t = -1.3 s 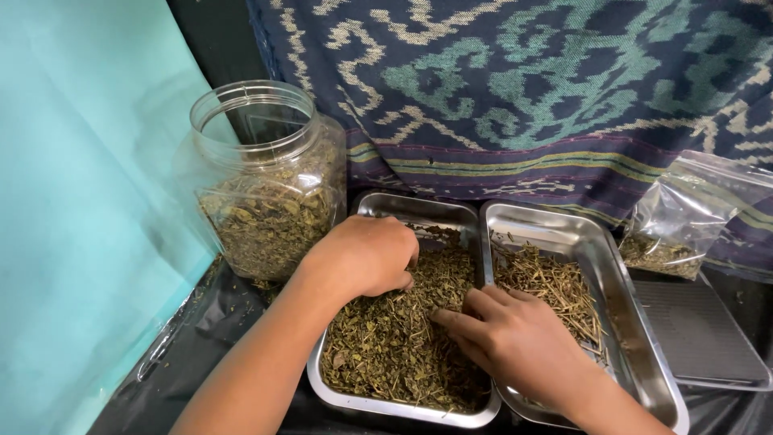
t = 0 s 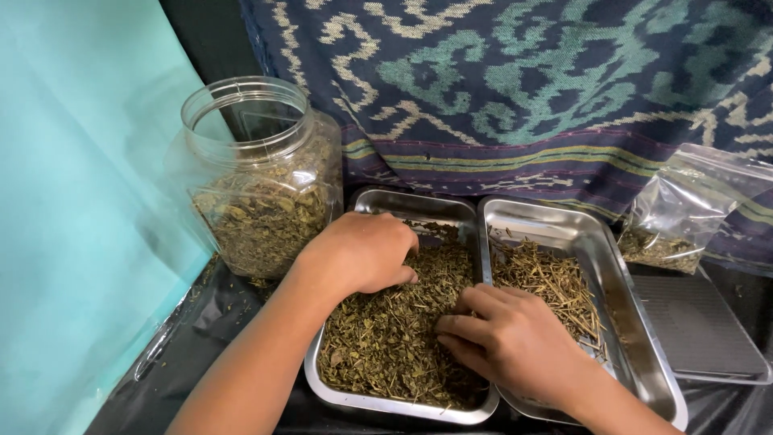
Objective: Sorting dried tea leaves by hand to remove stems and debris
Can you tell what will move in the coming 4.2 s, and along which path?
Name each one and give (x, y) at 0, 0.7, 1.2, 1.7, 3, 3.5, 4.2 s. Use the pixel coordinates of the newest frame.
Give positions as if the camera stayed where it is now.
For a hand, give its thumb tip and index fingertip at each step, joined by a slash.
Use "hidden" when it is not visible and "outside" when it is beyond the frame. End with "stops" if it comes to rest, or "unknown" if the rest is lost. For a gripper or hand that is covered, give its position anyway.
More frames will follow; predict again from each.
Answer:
thin dried tea stem: (440, 332) (492, 309) hidden hidden hidden hidden hidden
left hand: (414, 280)/(400, 262) (417, 284)/(397, 270) (414, 280)/(408, 255) (415, 276)/(397, 260) (400, 235)/(380, 261) (391, 238)/(381, 260) (401, 254)/(386, 274)
right hand: (439, 337)/(442, 327) (493, 309)/(496, 316) (500, 321)/(495, 294) (462, 334)/(449, 292) (396, 248)/(413, 250) (396, 288)/(404, 274) (432, 278)/(419, 275)

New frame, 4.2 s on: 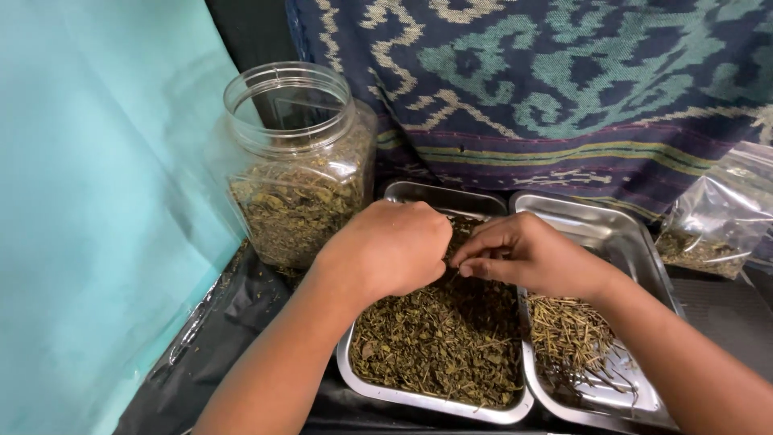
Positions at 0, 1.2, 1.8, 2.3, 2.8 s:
thin dried tea stem: (454, 271) (431, 289) (469, 283) hidden hidden
left hand: (436, 249)/(419, 268) (436, 237)/(413, 255) (439, 242)/(410, 265) (440, 263)/(403, 270) (443, 265)/(416, 264)
right hand: (466, 274)/(452, 271) (438, 299)/(446, 289) (473, 292)/(472, 279) (532, 330)/(522, 321) (503, 354)/(498, 335)

